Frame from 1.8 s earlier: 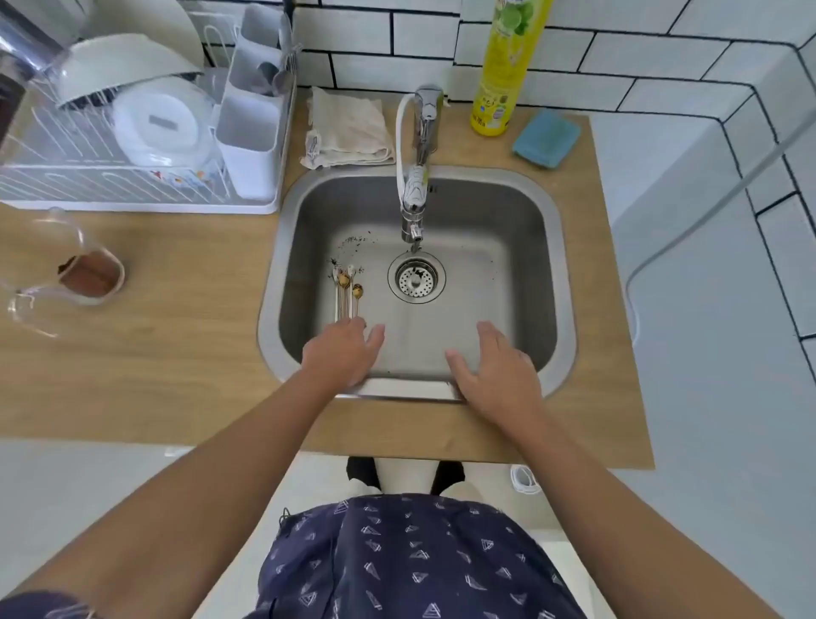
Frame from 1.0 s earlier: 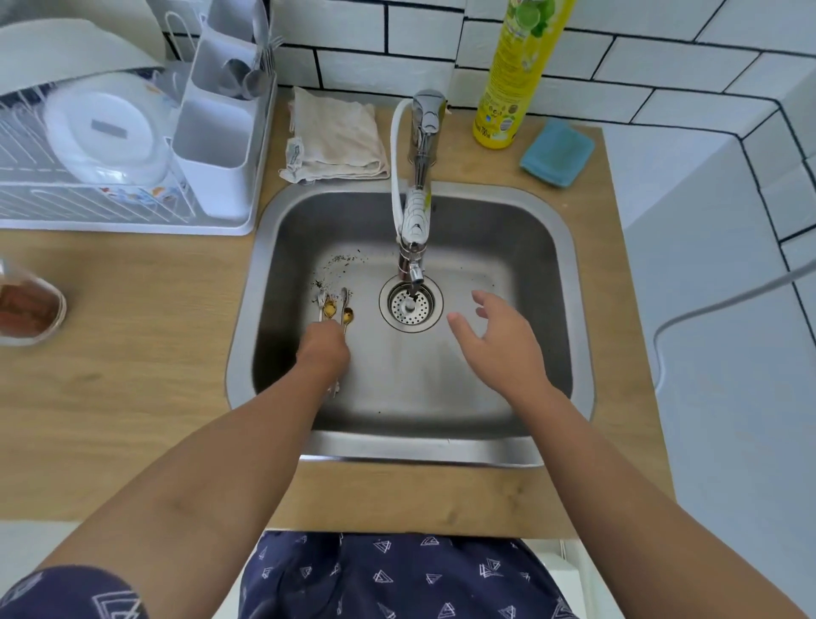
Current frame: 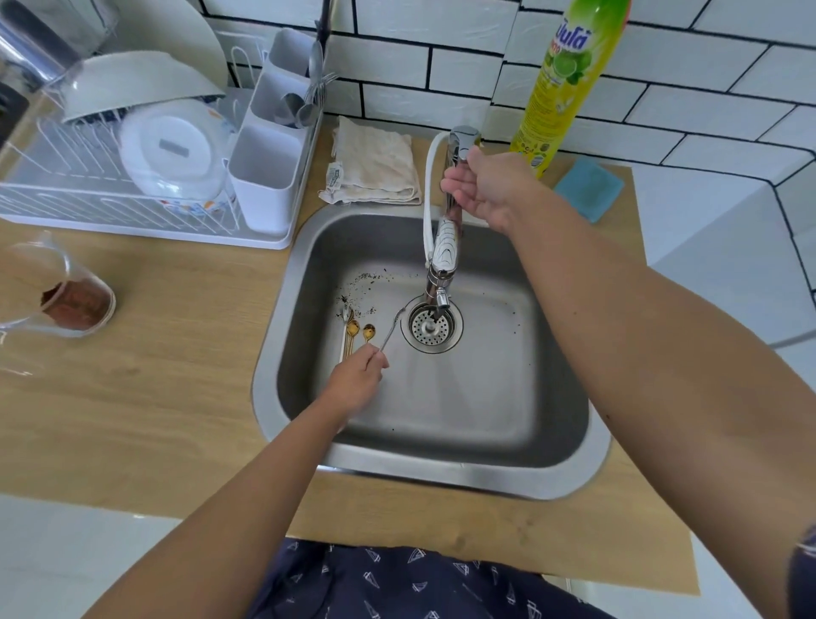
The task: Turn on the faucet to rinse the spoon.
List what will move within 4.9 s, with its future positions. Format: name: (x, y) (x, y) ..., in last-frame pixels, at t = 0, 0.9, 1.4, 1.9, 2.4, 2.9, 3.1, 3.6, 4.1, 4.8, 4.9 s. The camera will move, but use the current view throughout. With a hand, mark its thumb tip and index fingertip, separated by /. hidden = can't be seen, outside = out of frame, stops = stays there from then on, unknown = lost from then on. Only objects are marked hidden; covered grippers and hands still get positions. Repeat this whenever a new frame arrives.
long silver spoon: (383, 346) (399, 353) (396, 352) (397, 354) (402, 358) (402, 357) (398, 354) (404, 352) (398, 351) (403, 349) (407, 350)
left hand: (377, 353)/(387, 367) (388, 362)/(398, 378) (386, 361)/(396, 377) (387, 362)/(397, 378) (391, 365)/(401, 382) (391, 366)/(399, 384) (388, 364)/(396, 382) (402, 352)/(393, 382) (388, 350)/(385, 389) (395, 348)/(391, 387) (401, 356)/(396, 377)
right hand: (473, 152)/(456, 168) (473, 146)/(458, 164) (473, 143)/(457, 164) (475, 138)/(458, 164) (405, 339)/(417, 327) (419, 326)/(413, 328) (410, 328)/(407, 328) (416, 329)/(408, 324) (407, 330)/(405, 319) (422, 321)/(410, 325) (431, 320)/(415, 327)

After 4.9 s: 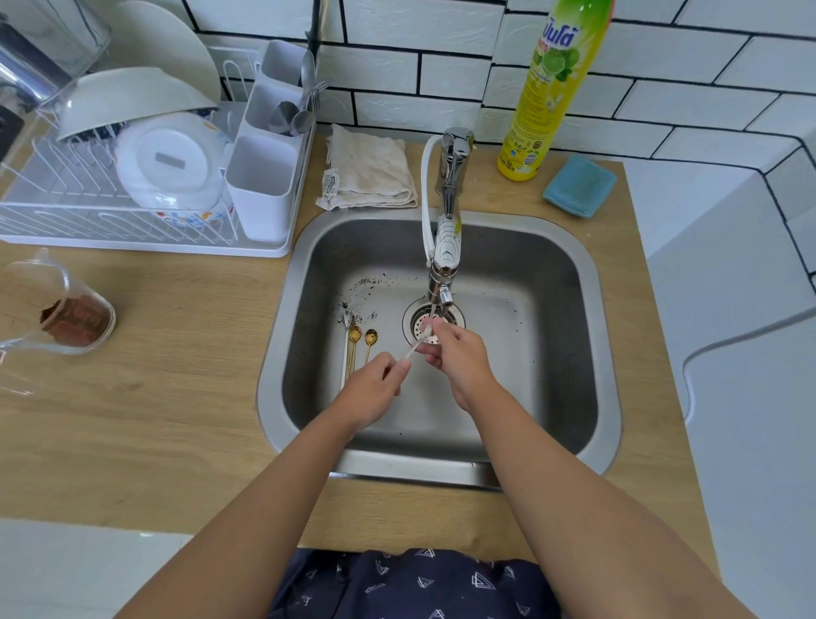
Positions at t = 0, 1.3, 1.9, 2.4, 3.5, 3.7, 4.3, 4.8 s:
long silver spoon: (411, 352) (421, 346) (485, 321) (424, 333) (409, 356) (413, 356) (416, 355) (411, 350)
left hand: (405, 358)/(401, 379) (406, 355)/(410, 373) (440, 326)/(453, 328) (400, 338)/(403, 361) (405, 361)/(411, 388) (400, 369)/(405, 394) (405, 371)/(404, 395) (399, 356)/(399, 370)
right hand: (433, 321)/(418, 328) (460, 311)/(456, 312) (529, 308)/(519, 306) (419, 324)/(415, 334) (408, 330)/(409, 340) (431, 322)/(428, 327) (434, 317)/(429, 325) (425, 321)/(430, 314)

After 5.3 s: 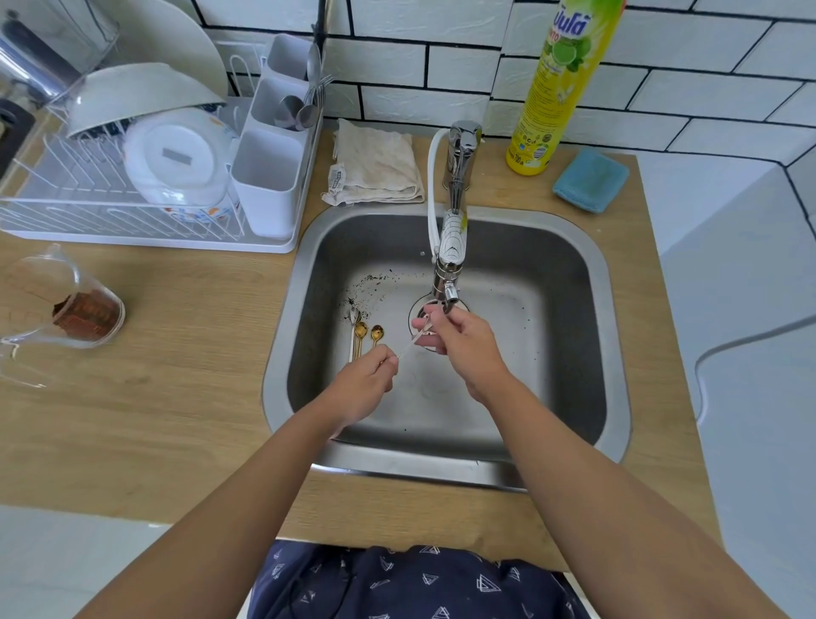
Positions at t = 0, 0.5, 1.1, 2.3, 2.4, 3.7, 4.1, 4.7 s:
long silver spoon: (408, 347) (479, 314) (480, 314) (410, 340) (407, 342) (480, 316) (400, 346) (394, 352)
left hand: (394, 355)/(396, 375) (429, 331)/(435, 328) (439, 328)/(443, 334) (398, 354)/(409, 367) (396, 351)/(406, 368) (450, 323)/(453, 334) (383, 354)/(389, 371) (372, 359)/(366, 387)
right hand: (432, 314)/(423, 312) (528, 289)/(528, 298) (512, 293)/(512, 294) (435, 308)/(426, 304) (430, 314)/(425, 302) (498, 301)/(501, 293) (433, 316)/(432, 316) (428, 312)/(414, 307)

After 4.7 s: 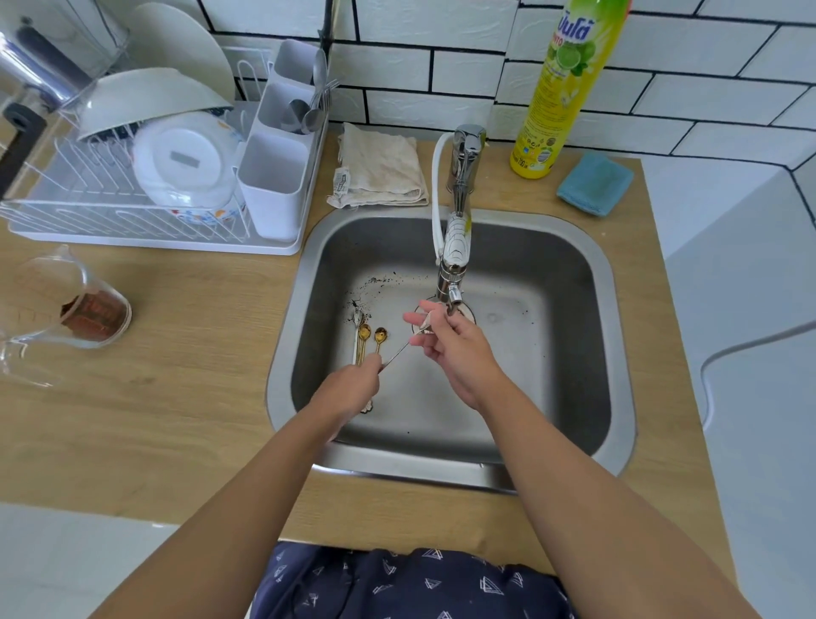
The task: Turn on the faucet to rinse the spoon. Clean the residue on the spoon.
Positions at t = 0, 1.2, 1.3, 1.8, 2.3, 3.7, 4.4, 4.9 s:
long silver spoon: (398, 354) (502, 302) (501, 301) (491, 316) (492, 334) (467, 316) (462, 327) (475, 325)
gold spoon with flower-tipped handle: (377, 347) (377, 347) (377, 347) (377, 347) (379, 341) (421, 358) (423, 373) (424, 355)
left hand: (376, 361)/(369, 389) (443, 315)/(448, 321) (441, 320)/(443, 327) (453, 356)/(444, 361) (378, 364)/(370, 353) (424, 354)/(428, 359) (418, 356)/(429, 365) (422, 352)/(431, 355)
right hand: (432, 314)/(418, 310) (556, 278)/(551, 282) (542, 281)/(536, 281) (511, 290)/(480, 310) (517, 301)/(469, 308) (428, 318)/(427, 320) (439, 317)/(424, 319) (443, 322)/(435, 319)

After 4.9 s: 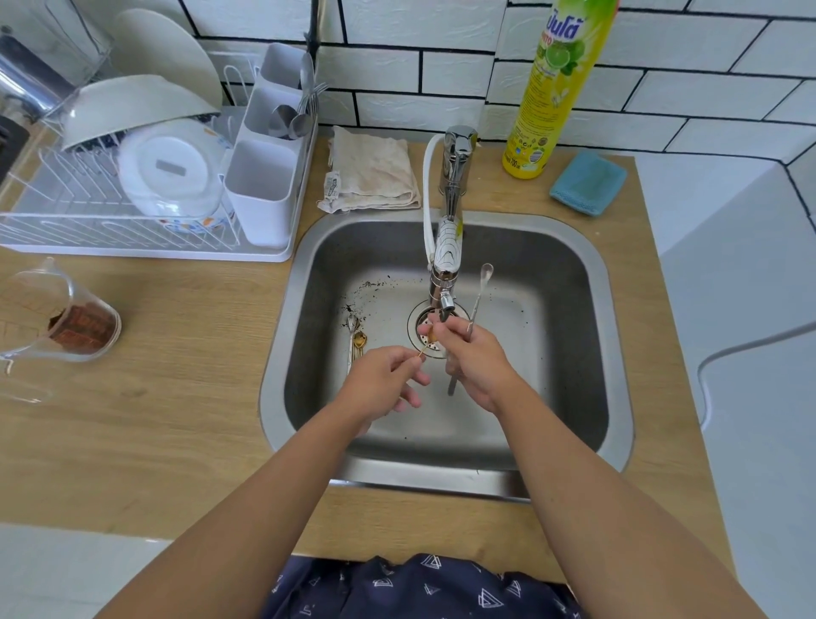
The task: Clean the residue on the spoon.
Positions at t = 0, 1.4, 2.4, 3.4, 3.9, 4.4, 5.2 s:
long silver spoon: (469, 328) (469, 320) (465, 325) (551, 314) (536, 321) (543, 320) (467, 331)
gold spoon with flower-tipped handle: (418, 361) (416, 359) (420, 358) (483, 317) (471, 321) (475, 319) (418, 342)
left hand: (416, 357)/(426, 360) (411, 355)/(427, 364) (414, 360)/(431, 365) (461, 315)/(457, 330) (436, 317)/(448, 328) (440, 321)/(442, 329) (406, 352)/(412, 359)
right hand: (437, 326)/(429, 323) (424, 323)/(433, 322) (433, 317)/(432, 329) (528, 296)/(520, 304) (512, 305)/(497, 315) (515, 296)/(509, 309) (424, 325)/(425, 326)

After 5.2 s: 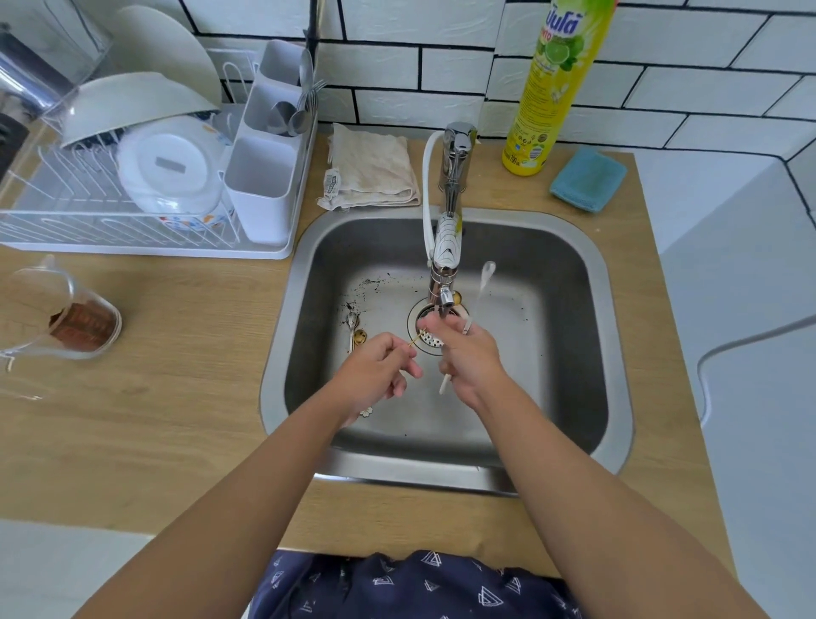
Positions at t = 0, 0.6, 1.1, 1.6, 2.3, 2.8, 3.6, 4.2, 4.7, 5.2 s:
long silver spoon: (467, 328) (471, 331) (473, 329) (461, 324) (461, 320) (559, 323) (498, 314) (485, 322) (489, 329) (493, 325)
gold spoon with flower-tipped handle: (418, 337) (426, 336) (424, 341) (410, 364) (394, 350) (484, 312) (425, 338) (484, 334) (492, 338) (497, 335)
left hand: (406, 349)/(412, 357) (420, 347)/(415, 366) (409, 348)/(414, 372) (395, 383)/(402, 397) (373, 372)/(369, 385) (448, 306)/(454, 316) (392, 356)/(401, 351) (455, 372)/(422, 360) (371, 356)/(362, 358) (355, 369)/(348, 369)
right hand: (424, 323)/(425, 323) (430, 322)/(428, 330) (436, 317)/(433, 325) (425, 323)/(429, 318) (423, 320)/(427, 325) (536, 296)/(529, 312) (479, 297)/(470, 308) (476, 304)/(459, 305) (500, 295)/(468, 307) (507, 291)/(472, 303)

